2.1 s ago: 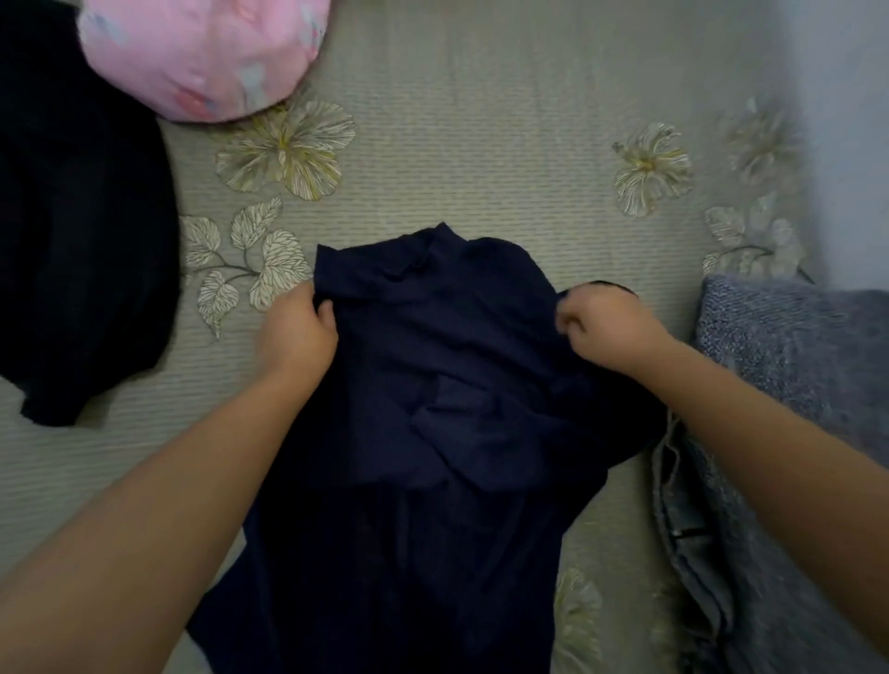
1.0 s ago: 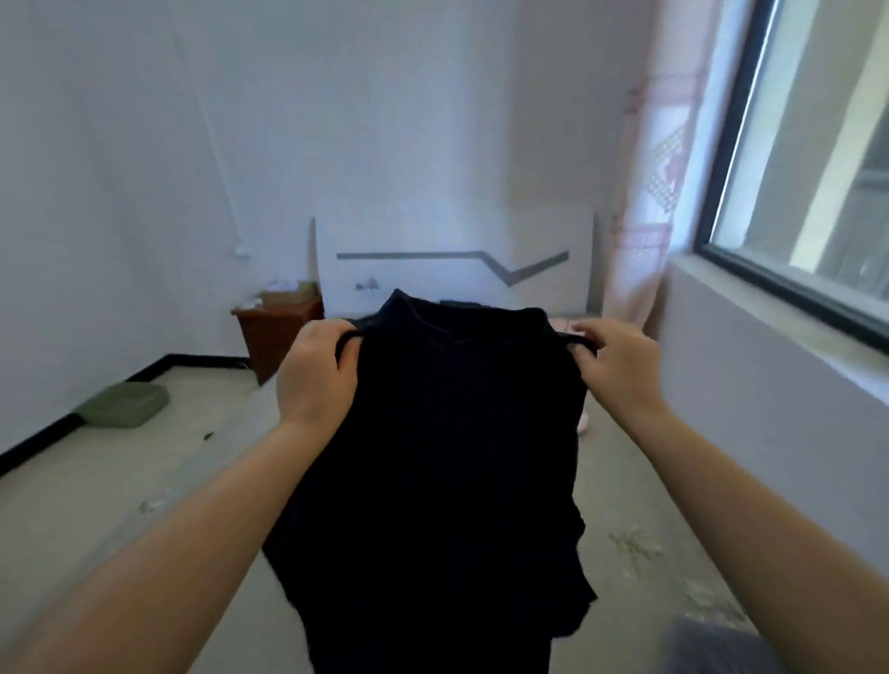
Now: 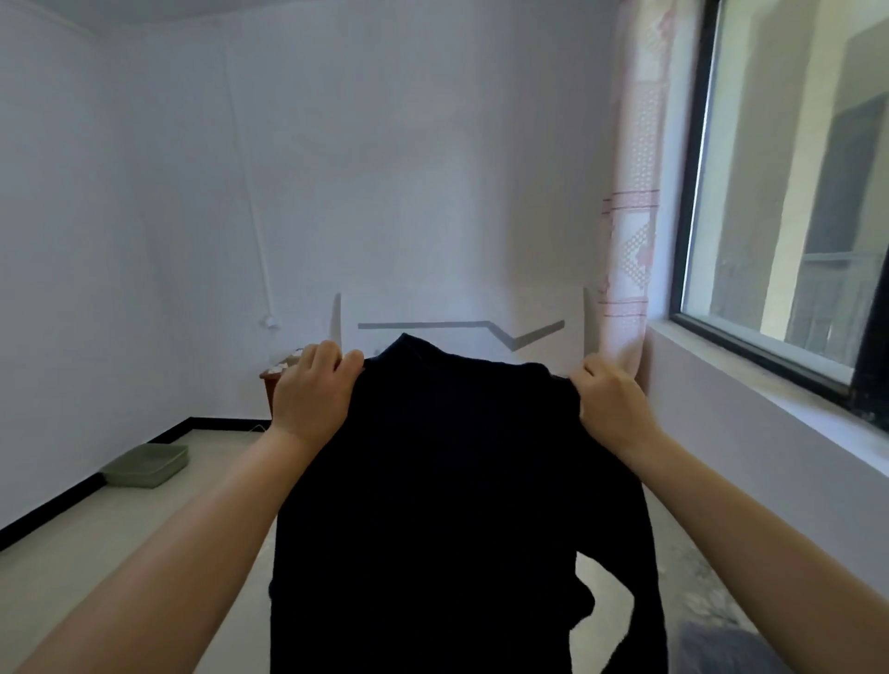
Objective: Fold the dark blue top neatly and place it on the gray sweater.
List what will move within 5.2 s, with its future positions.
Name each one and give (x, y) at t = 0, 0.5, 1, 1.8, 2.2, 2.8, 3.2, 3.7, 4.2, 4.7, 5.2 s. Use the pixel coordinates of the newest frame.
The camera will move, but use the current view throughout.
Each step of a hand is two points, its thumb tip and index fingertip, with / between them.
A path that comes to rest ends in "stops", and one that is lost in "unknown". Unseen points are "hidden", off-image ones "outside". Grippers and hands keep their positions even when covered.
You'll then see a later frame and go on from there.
dark blue top: (438, 514) outside outside outside (464, 625) outside outside outside outside outside outside
left hand: (349, 372)/(341, 377) (228, 474)/(218, 471) (108, 623)/(133, 598) (373, 582)/(370, 573) (422, 530)/(413, 538) (441, 645)/(437, 615) (435, 642)/(435, 616) outside outside (410, 621)/(415, 604) (395, 669)/(401, 658)
right hand: (585, 388)/(579, 390) (560, 476)/(539, 462) (539, 636)/(526, 601) (529, 581)/(521, 572) (540, 556)/(532, 548) outside/(477, 652) (467, 672)/(477, 646) (464, 664)/(476, 641) outside outside outside

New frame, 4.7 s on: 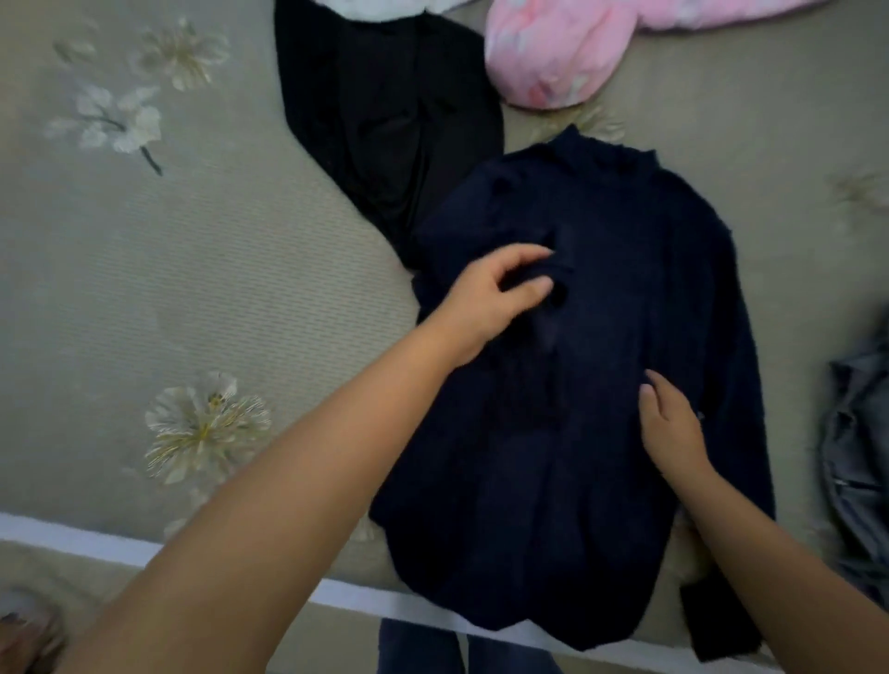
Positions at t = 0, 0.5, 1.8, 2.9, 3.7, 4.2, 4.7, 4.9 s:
dark blue top: (563, 382) (574, 383) (555, 335) (529, 339) (585, 365) (543, 346) (540, 333) (549, 315)
left hand: (542, 284)/(547, 248) (475, 305)/(480, 288) (464, 281)/(468, 230) (586, 436)/(582, 384) (431, 298)/(411, 257) (450, 272)/(429, 261) (450, 222)/(444, 219) (446, 203)/(440, 204)
right hand: (640, 385)/(643, 370) (672, 400)/(721, 399) (688, 267)/(719, 244) (736, 568)/(748, 560) (589, 230)/(566, 225) (660, 392)/(650, 354) (718, 309)/(710, 300) (748, 260)/(741, 272)

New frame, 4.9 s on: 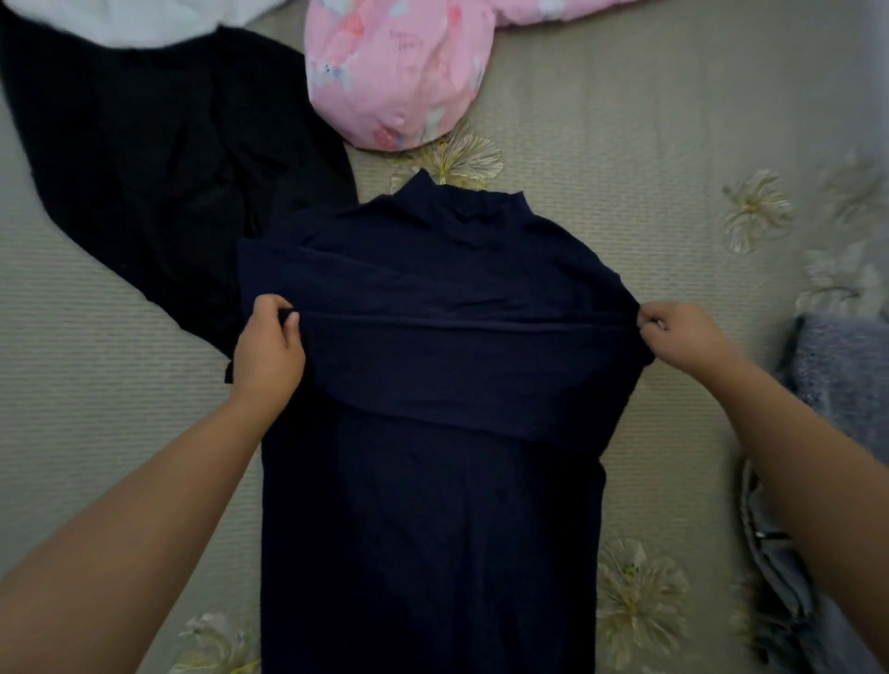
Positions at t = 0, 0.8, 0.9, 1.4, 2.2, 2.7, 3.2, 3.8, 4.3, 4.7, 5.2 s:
dark blue top: (438, 431) (450, 416) (450, 413) (456, 433) (455, 477) (452, 550) (445, 576) (453, 576) (464, 597) (451, 651) outside
left hand: (287, 311)/(283, 308) (357, 334)/(348, 320) (355, 345)/(351, 338) (357, 346)/(341, 295) outside/(306, 657) outside outside outside outside outside outside
right hand: (651, 323)/(645, 336) (620, 306)/(627, 287) (577, 350)/(591, 323) (551, 394)/(566, 364) (563, 672)/(580, 667) outside outside outside outside outside outside

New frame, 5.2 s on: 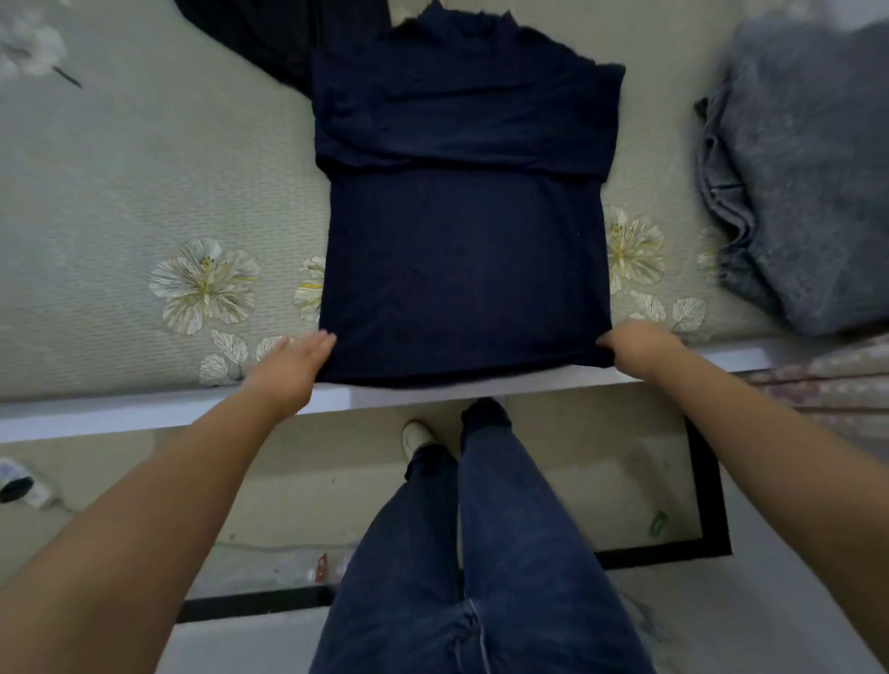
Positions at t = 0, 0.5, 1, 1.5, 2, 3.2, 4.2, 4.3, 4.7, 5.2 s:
dark blue top: (465, 208) (477, 144) (468, 130) (477, 147) (468, 150) (549, 167) (486, 180) (487, 180) (508, 163) outside
left hand: (292, 365)/(331, 322) (311, 127)/(291, 63) (316, 1)/outside (362, 52)/(342, 21) (417, 164)/(384, 164) (613, 51)/(619, 57) (419, 201)/(453, 151) (428, 184)/(456, 152) (429, 157)/(469, 130) outside
right hand: (623, 353)/(602, 348) (667, 137)/(659, 126) (612, 8)/outside (588, 51)/(607, 15) (591, 173)/(619, 166) (677, 153)/(691, 149) (421, 294)/(468, 265) (444, 293)/(477, 260) (541, 233)/(563, 187) outside

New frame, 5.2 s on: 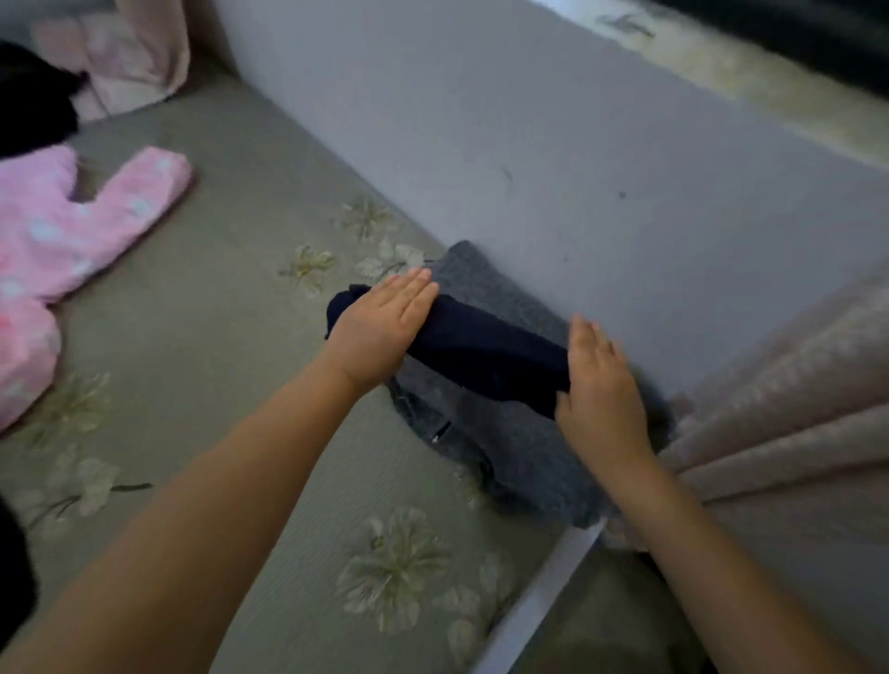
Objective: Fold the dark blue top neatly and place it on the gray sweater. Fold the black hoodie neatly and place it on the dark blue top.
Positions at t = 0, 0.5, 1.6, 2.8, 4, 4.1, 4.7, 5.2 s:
dark blue top: (472, 347) (512, 347) stops
left hand: (394, 312)/(412, 293) (395, 439)/(411, 402) unknown
right hand: (567, 385)/(579, 316) (527, 485)/(511, 437) unknown

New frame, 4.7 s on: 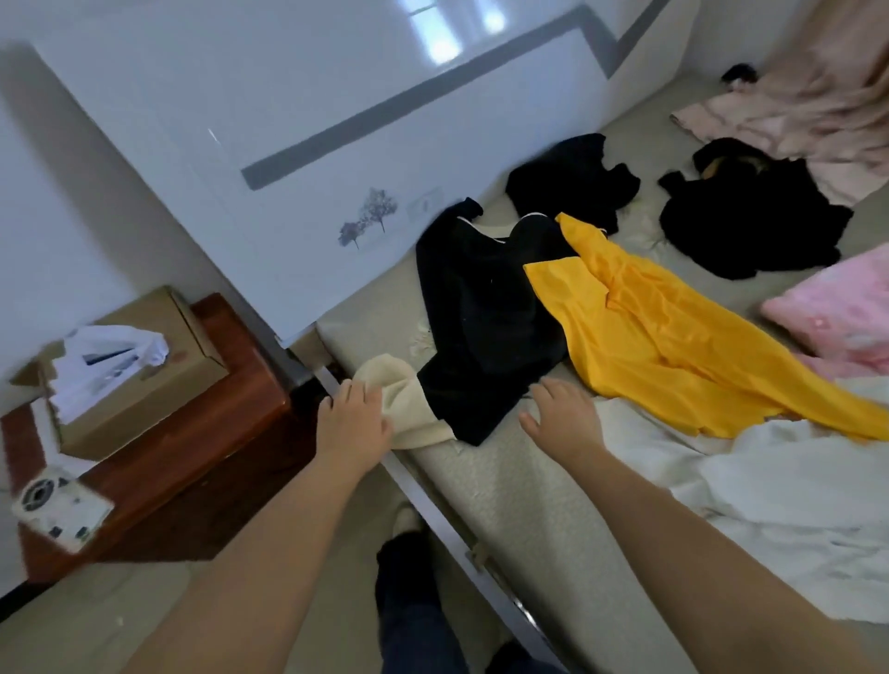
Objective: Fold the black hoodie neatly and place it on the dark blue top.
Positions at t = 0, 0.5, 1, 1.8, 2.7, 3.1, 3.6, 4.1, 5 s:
black hoodie with cream hood: (486, 320) (481, 310) (490, 299) outside outside outside outside outside outside
left hand: (386, 409)/(374, 384) (406, 384)/(406, 384) (423, 295)/(426, 303) outside (837, 573)/(855, 534) outside outside outside outside
right hand: (517, 404)/(527, 375) (504, 373)/(507, 380) (574, 327)/(575, 339) outside outside outside outside outside unknown

